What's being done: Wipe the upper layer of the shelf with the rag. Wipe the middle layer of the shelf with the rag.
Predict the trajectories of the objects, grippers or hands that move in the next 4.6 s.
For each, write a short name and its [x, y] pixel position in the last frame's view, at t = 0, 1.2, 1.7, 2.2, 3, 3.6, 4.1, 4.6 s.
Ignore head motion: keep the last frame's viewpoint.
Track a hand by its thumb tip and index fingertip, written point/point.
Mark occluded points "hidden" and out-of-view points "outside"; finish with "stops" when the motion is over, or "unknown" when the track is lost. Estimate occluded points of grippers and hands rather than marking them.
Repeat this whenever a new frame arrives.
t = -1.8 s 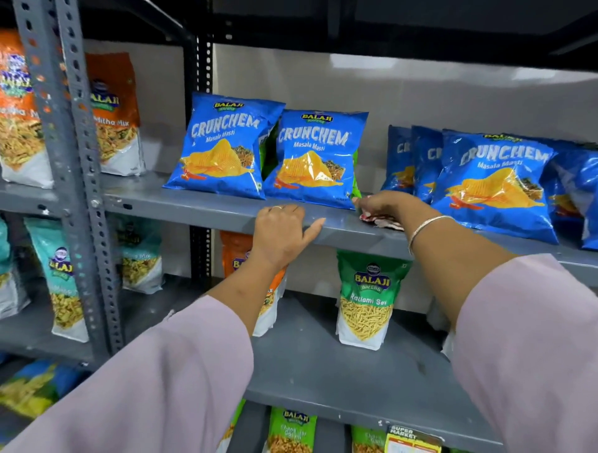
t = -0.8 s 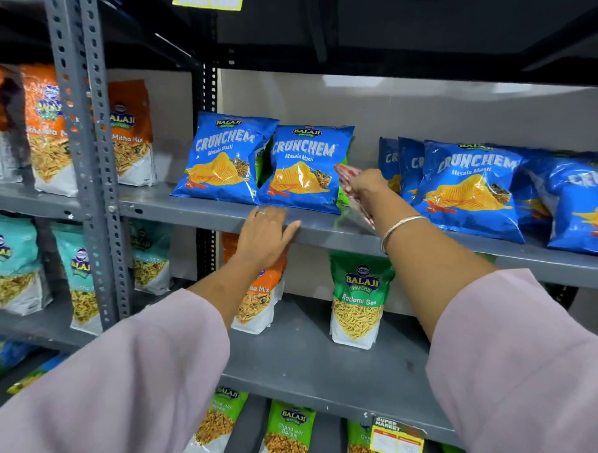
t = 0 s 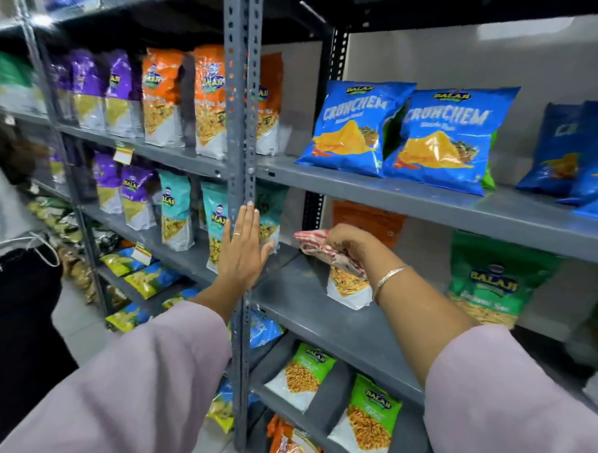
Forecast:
red and white checked rag: [322, 248] [297, 282] [314, 276] [282, 284] [291, 288] [291, 280] [296, 283] [313, 261]
left hand: [271, 238]/[253, 206] [264, 214]/[260, 190] [265, 216]/[259, 189] [264, 217]/[261, 193] stops
right hand: [329, 245]/[322, 252] [290, 283]/[303, 271] [303, 278]/[314, 276] [272, 277]/[274, 272] [291, 302]/[294, 293] [291, 285]/[294, 281] [287, 280]/[296, 268] [294, 260]/[303, 247]

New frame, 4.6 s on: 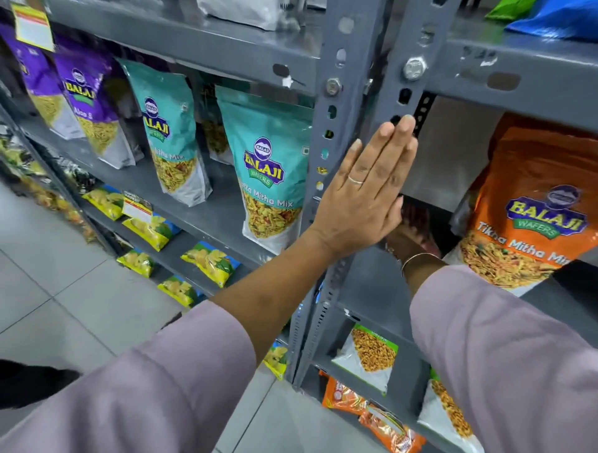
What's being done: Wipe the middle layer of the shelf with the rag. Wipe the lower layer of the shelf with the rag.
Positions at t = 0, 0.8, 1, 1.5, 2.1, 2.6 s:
red and white checked rag: [415, 224] [405, 231] [385, 260] [371, 300] [500, 344] outside
left hand: [394, 186]/[404, 133] [399, 190]/[409, 132] [401, 191]/[410, 132] [403, 195]/[396, 130] [471, 298]/[463, 250] [558, 402]/[477, 335]
right hand: [382, 222]/[393, 198] [374, 238]/[385, 206] [366, 257]/[359, 236] [385, 316]/[376, 299] [479, 349]/[492, 322] outside

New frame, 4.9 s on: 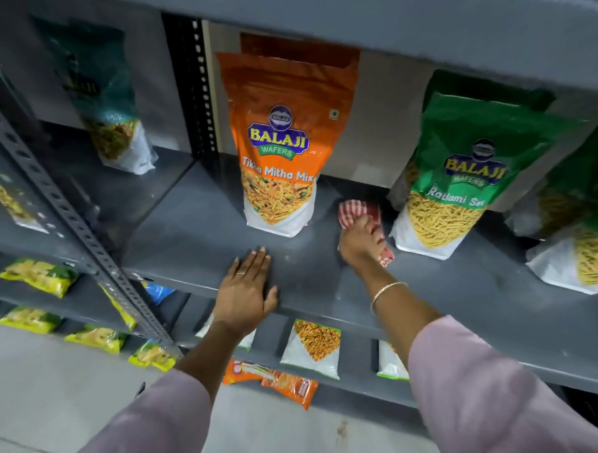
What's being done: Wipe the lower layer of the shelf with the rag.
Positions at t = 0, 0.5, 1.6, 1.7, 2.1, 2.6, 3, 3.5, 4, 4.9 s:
red and white checked rag: [363, 224] [344, 190] [399, 289] [335, 274] [472, 307] [508, 295] [505, 274] [483, 228] [485, 262] [529, 341]
left hand: [273, 287]/[263, 267] [274, 284]/[264, 268] [272, 286]/[261, 265] [271, 287]/[260, 267] [288, 289]/[270, 270] [463, 328]/[414, 288] [476, 328]/[413, 286] [442, 311]/[401, 305] [434, 324]/[406, 303] [433, 323]/[407, 298]
right hand: [347, 232]/[364, 216] [331, 195]/[339, 176] [389, 308]/[396, 277] [334, 298]/[332, 266] [457, 321]/[468, 294] [514, 314]/[500, 284] [495, 288]/[500, 263] [469, 250]/[478, 216] [477, 271]/[471, 247] [560, 367]/[527, 342]

